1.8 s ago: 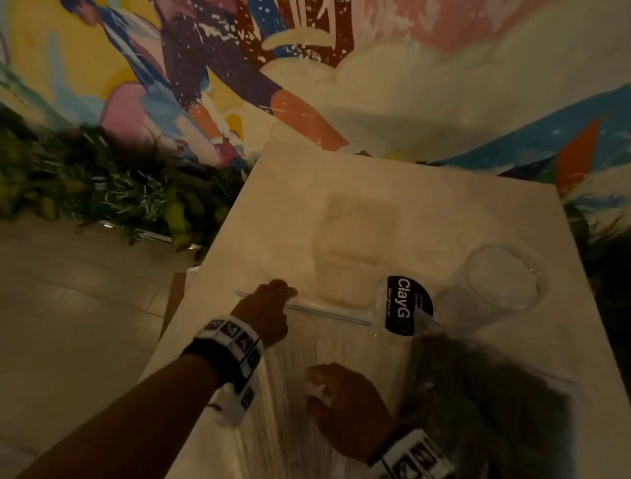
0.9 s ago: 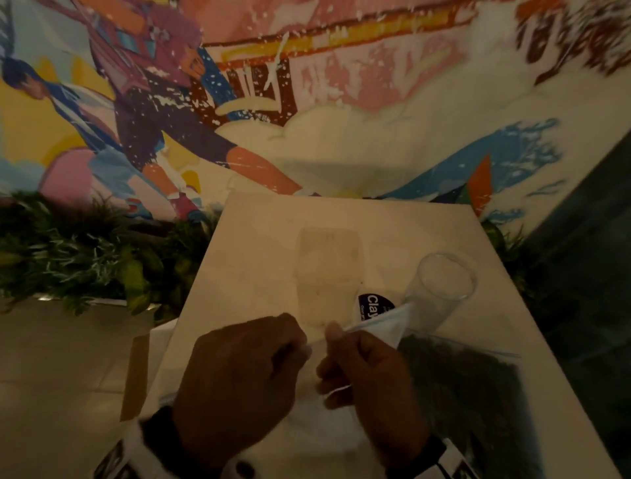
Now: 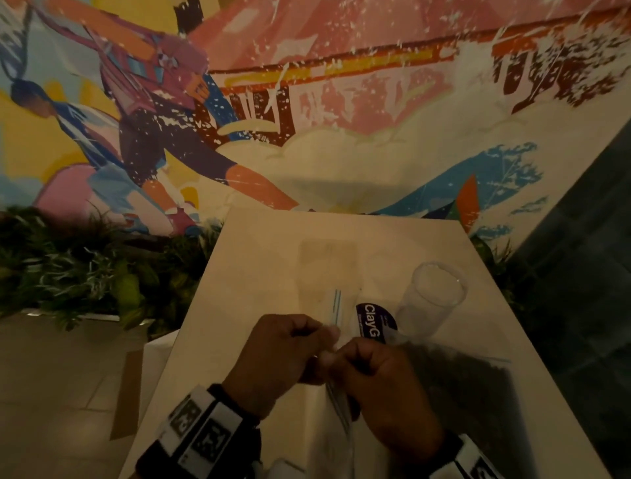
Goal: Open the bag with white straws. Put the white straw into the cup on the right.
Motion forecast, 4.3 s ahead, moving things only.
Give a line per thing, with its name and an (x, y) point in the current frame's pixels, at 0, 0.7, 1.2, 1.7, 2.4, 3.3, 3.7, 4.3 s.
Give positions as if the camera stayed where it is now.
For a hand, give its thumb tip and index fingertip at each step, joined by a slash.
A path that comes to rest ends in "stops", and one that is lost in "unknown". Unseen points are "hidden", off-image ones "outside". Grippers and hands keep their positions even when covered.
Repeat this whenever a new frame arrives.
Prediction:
clear zip bag of white straws: (333, 395) (327, 401) (322, 407) (318, 407) (325, 405) (306, 369) (328, 370) (319, 373)
left hand: (338, 329)/(337, 343) (320, 324)/(328, 343) (312, 333)/(320, 348) (295, 326)/(317, 329) (339, 359)/(329, 388) (247, 331)/(247, 341) (264, 335)/(279, 335) (326, 466)/(311, 356)
right hand: (320, 356)/(328, 376) (333, 336)/(324, 348) (327, 344)/(317, 356) (341, 338)/(333, 337) (331, 358)/(327, 372) (401, 332)/(389, 320) outside/(341, 379) (302, 427)/(315, 398)

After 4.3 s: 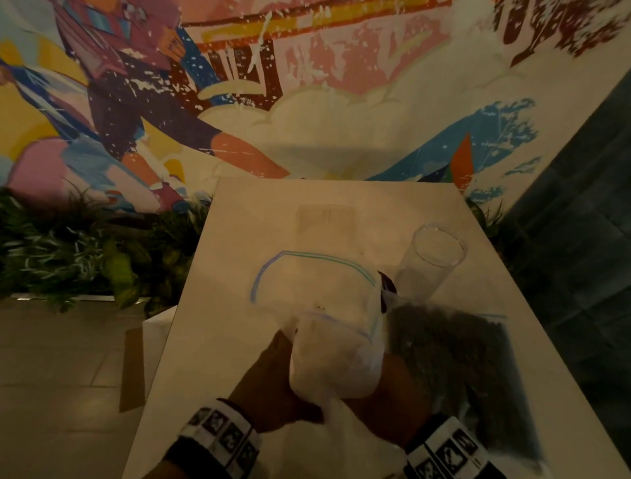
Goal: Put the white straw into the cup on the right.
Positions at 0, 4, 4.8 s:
clear zip bag of white straws: (325, 336) (324, 373) (330, 364)
left hand: (338, 420)/(316, 320) (323, 420)/(300, 345) (335, 362)/(331, 339)
right hand: (313, 387)/(324, 359) (332, 373)/(336, 333) (330, 398)/(347, 334)

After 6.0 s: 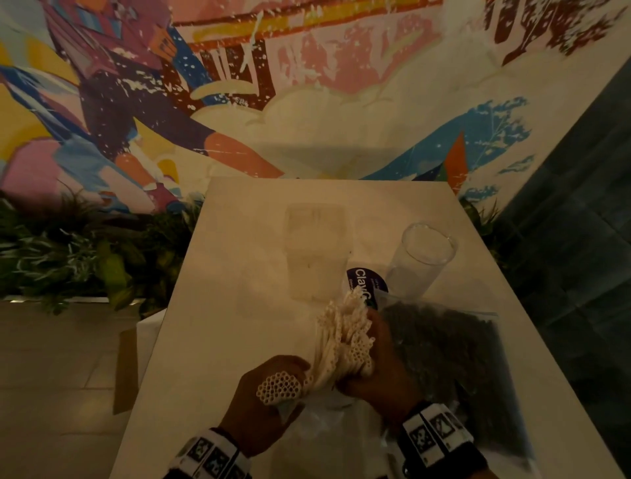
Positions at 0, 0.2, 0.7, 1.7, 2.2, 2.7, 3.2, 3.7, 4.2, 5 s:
clear zip bag of white straws: (321, 373) (323, 378) (317, 377) (316, 364) (313, 363) (312, 364) (313, 367) (313, 369) (318, 368) (319, 365)
small bunch of white straws: hidden hidden hidden hidden (363, 355) (362, 353) (371, 357) (376, 365) (410, 325) (467, 217)
left hand: (308, 398)/(309, 375) (308, 397)/(309, 379) (327, 400)/(303, 320) (314, 372)/(309, 336) (306, 364)/(303, 337) (306, 371)/(303, 324) (305, 378)/(298, 342) (306, 377)/(302, 355) (307, 383)/(308, 345) (310, 385)/(309, 351)
right hand: (335, 383)/(358, 309) (341, 375)/(342, 313) (321, 390)/(312, 344) (325, 363)/(338, 334) (335, 363)/(348, 364) (336, 355)/(346, 361) (347, 357)/(347, 360) (355, 364)/(363, 367) (401, 291)/(404, 301) (462, 196)/(464, 201)

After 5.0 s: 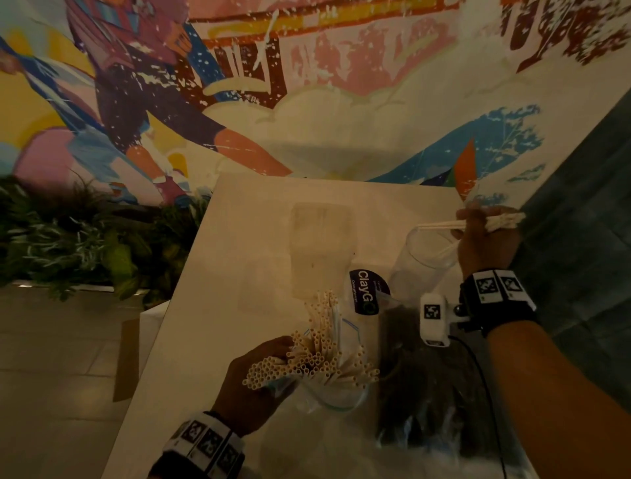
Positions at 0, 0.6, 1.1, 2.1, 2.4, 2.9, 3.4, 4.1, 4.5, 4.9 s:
clear zip bag of white straws: (317, 363) (317, 362) (316, 362) (314, 367) (315, 364) (309, 370) stops
small bunch of white straws: (473, 223) (466, 234) (421, 252) stops
small bunch of white straws: hidden hidden hidden hidden hidden hidden (342, 347) (363, 351) (373, 349) (402, 313)
left hand: (308, 383)/(309, 349) (300, 373)/(305, 344) (303, 381)/(304, 349) (303, 375)/(308, 348) (302, 370)/(305, 341) (310, 394)/(294, 311) (300, 378)/(300, 338) (294, 380)/(297, 350) stops
right hand: (469, 203)/(471, 208) (470, 200)/(473, 216) (437, 232)/(484, 223) (378, 368)/(339, 319) (373, 367)/(351, 318) (324, 370)/(318, 326) (326, 359)/(323, 355) (339, 356)/(331, 355) (341, 363)/(352, 360) (383, 322)/(402, 311)

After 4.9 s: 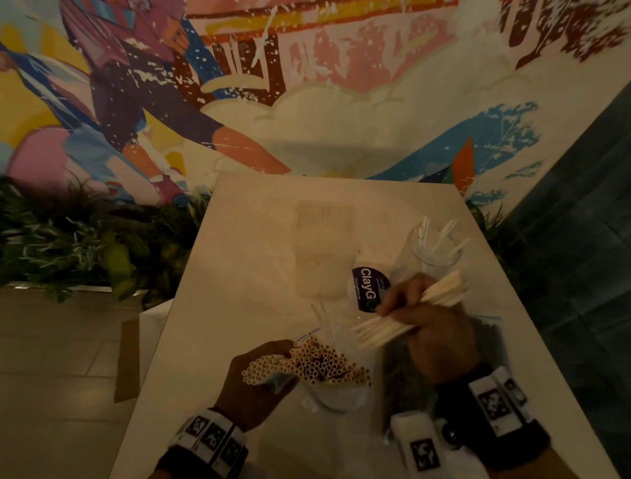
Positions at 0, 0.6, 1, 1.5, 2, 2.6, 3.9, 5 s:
small bunch of white straws: (412, 310) (464, 219) (451, 234) hidden hidden hidden hidden hidden
small bunch of white straws: hidden hidden hidden hidden hidden hidden (371, 353) (392, 319)
left hand: (301, 376)/(309, 350) (306, 378)/(307, 348) (306, 375)/(308, 346) (303, 371)/(307, 351) (301, 376)/(308, 347) (304, 374)/(304, 343) (298, 374)/(296, 346) (297, 371)/(299, 342)
right hand: (393, 319)/(412, 308) (445, 218)/(461, 209) (438, 218)/(445, 212) (405, 268)/(402, 258) (355, 394)/(343, 314) (322, 366)/(322, 318) (347, 357)/(357, 361) (366, 317)/(383, 317)

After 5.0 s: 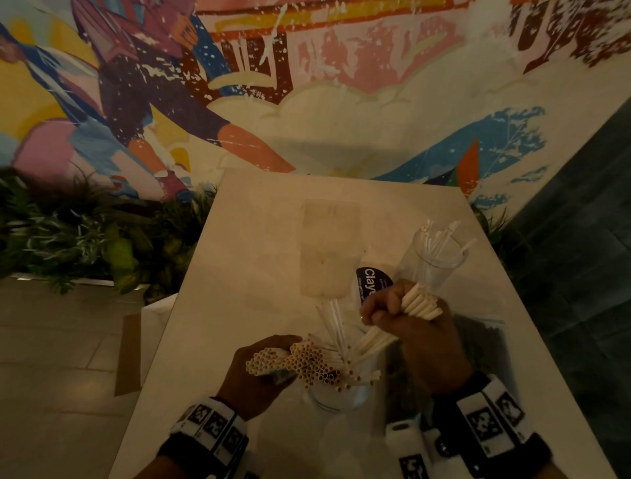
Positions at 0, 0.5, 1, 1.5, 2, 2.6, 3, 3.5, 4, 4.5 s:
small bunch of white straws: (399, 319) (522, 200) (479, 212) (482, 213) (464, 232) (438, 247) stops
right hand: (372, 317)/(390, 317) (499, 180)/(534, 180) (461, 200)/(481, 198) (467, 198)/(490, 197) (452, 226)/(465, 221) (456, 207)/(484, 190) (433, 223)/(444, 206) (366, 406)/(351, 293) (320, 359)/(324, 314) (332, 351)/(332, 350)

